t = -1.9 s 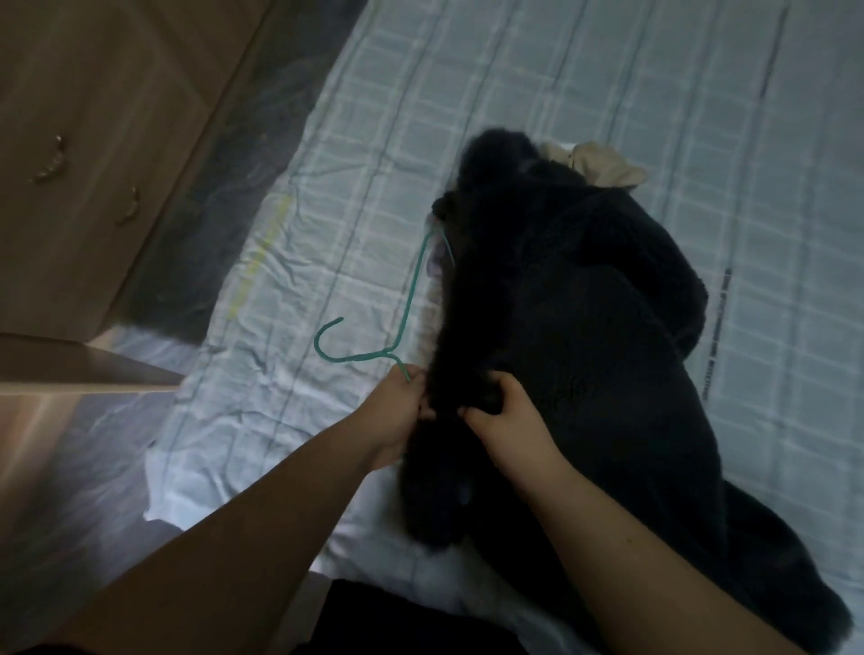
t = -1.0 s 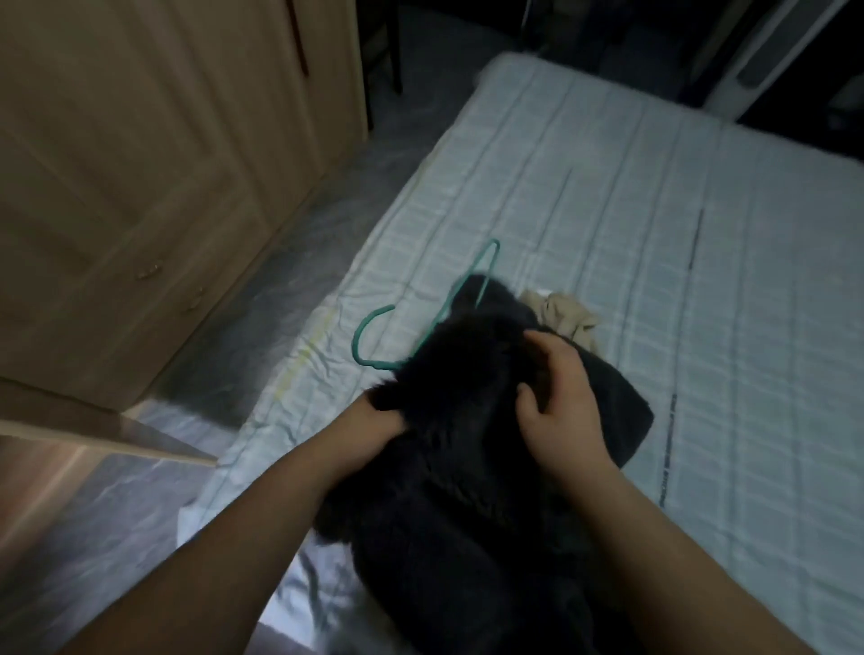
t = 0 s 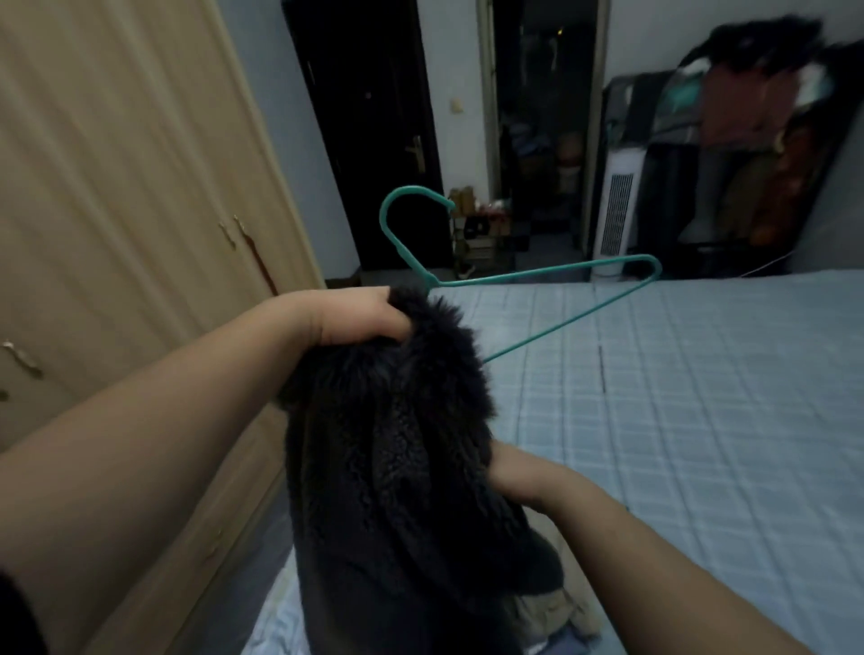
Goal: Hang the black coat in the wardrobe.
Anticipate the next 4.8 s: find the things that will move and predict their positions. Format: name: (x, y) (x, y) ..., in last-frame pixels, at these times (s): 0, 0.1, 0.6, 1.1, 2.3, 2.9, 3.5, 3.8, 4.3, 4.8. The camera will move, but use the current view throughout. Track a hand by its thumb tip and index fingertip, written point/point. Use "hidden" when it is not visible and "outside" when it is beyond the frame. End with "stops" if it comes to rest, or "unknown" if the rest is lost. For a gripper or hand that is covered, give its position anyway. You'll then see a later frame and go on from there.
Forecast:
black fur-collared coat: (398, 486) (399, 489) (414, 484) (416, 483) (426, 474) (395, 598) (341, 541) (233, 535) (134, 573) (161, 538)
green wire hanger: (452, 290) (455, 285) (444, 319) (434, 276) (475, 197) (480, 428) (326, 383) (213, 373) (83, 413) (132, 423)
left hand: (412, 349)/(422, 338) (418, 346)/(429, 336) (406, 366)/(427, 368) (380, 358)/(399, 348) (451, 373)/(461, 354) (382, 536)/(406, 478) (249, 511)/(266, 465) (110, 513)/(139, 455) outside outside/(15, 453)
right hand: (449, 473)/(443, 439) (447, 499)/(447, 461) (617, 411)/(612, 380) (618, 340)/(640, 303) (463, 282)/(472, 261) (412, 486)/(425, 461) (442, 546)/(464, 495) (354, 534)/(405, 469) (306, 478)/(310, 471) (327, 382)/(339, 383)

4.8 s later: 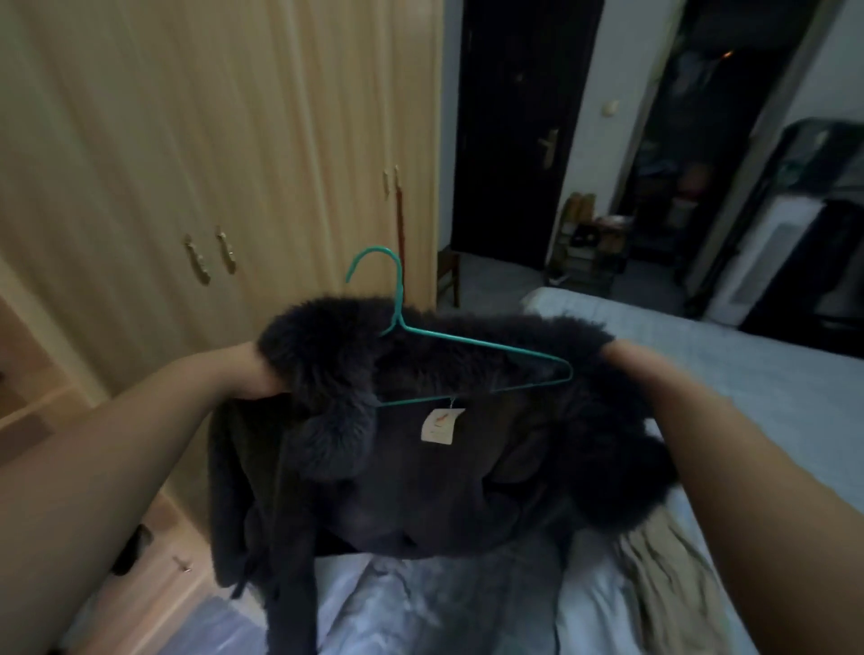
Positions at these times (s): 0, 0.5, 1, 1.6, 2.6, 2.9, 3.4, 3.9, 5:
black fur-collared coat: (425, 459) (543, 406) (703, 357) (646, 333) (674, 372) (682, 368) (692, 393) (681, 406) (657, 435)
green wire hanger: (412, 344) (585, 233) (787, 106) (818, 101) (797, 93) outside (791, 120) (845, 141) outside
left hand: (309, 368)/(310, 342) (476, 255)/(483, 247) (623, 163)/(625, 157) (616, 136)/(627, 102) (567, 144)/(573, 123) (635, 148)/(646, 105) (667, 175)/(707, 95) (661, 144)/(710, 88) (610, 113)/outside
right hand: (594, 358)/(591, 362) (747, 255)/(738, 254) (804, 292)/(859, 226) outside outside outside outside outside outside

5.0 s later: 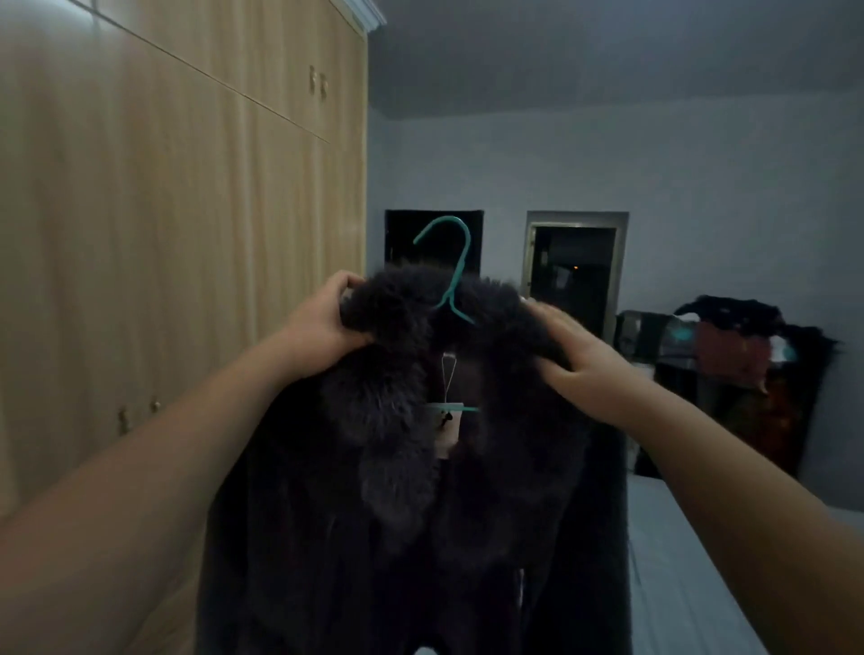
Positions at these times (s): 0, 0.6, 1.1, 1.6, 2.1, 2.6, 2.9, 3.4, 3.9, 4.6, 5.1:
black fur-collared coat: (425, 493) (245, 646) outside outside outside outside outside outside outside outside outside
green wire hanger: (450, 307) (217, 393) outside outside outside outside outside outside outside hidden hidden
left hand: (386, 346)/(370, 298) (39, 491)/(65, 386) unknown
right hand: (532, 361)/(516, 301) (319, 479)/(310, 475) outside outside outside outside outside outside outside outside outside

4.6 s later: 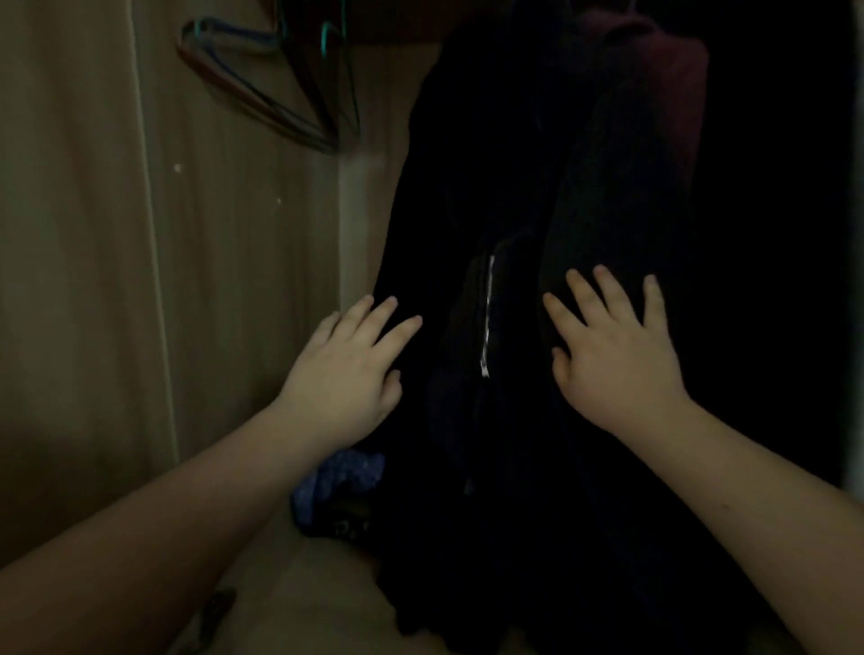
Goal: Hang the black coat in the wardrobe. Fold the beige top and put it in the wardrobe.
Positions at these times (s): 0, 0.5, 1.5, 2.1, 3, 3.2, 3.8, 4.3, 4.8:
left hand: (394, 372)/(411, 315) outside unknown
right hand: (557, 353)/(558, 300) outside unknown

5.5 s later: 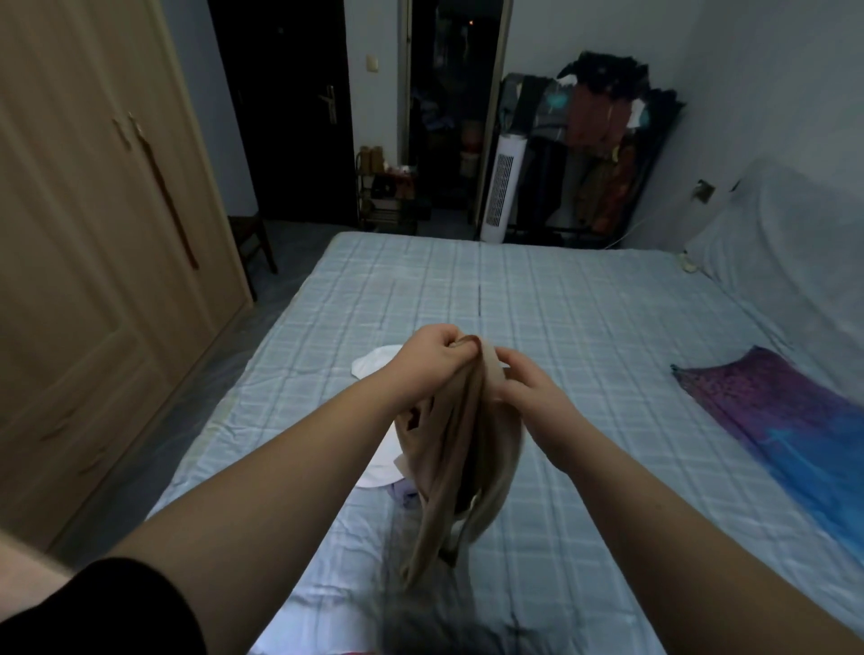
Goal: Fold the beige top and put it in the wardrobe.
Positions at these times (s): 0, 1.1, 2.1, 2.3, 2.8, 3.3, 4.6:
beige long-sleeved top: (462, 446) (507, 439) (584, 435) (638, 439) (694, 480) (599, 436) (541, 426)
left hand: (473, 340)/(462, 356) (410, 387)/(400, 385) (452, 329)/(457, 346) (501, 319)/(498, 336) (531, 359)/(509, 384) (500, 337)/(490, 353) (503, 388)/(502, 378)
right hand: (485, 388)/(475, 354) (630, 312)/(618, 315) (795, 362)/(770, 369) (859, 360)/(838, 379) outside (691, 343)/(712, 364) (569, 387)/(566, 382)

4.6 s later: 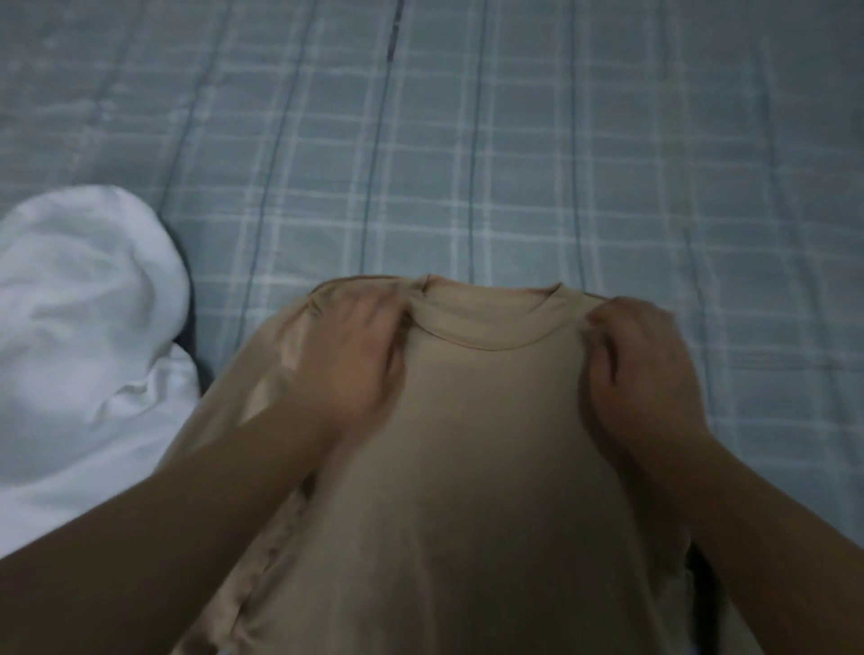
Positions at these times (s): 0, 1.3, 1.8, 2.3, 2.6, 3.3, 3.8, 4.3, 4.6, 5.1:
beige long-sleeved top: (479, 500) (463, 609) outside outside (473, 617) outside (676, 629) (747, 625) (715, 627) outside
left hand: (394, 340)/(399, 300) outside outside outside outside outside/(845, 573) (838, 487)/(832, 459) outside outside (863, 547)/outside
right hand: (604, 336)/(599, 317) outside outside outside outside outside outside outside outside outside

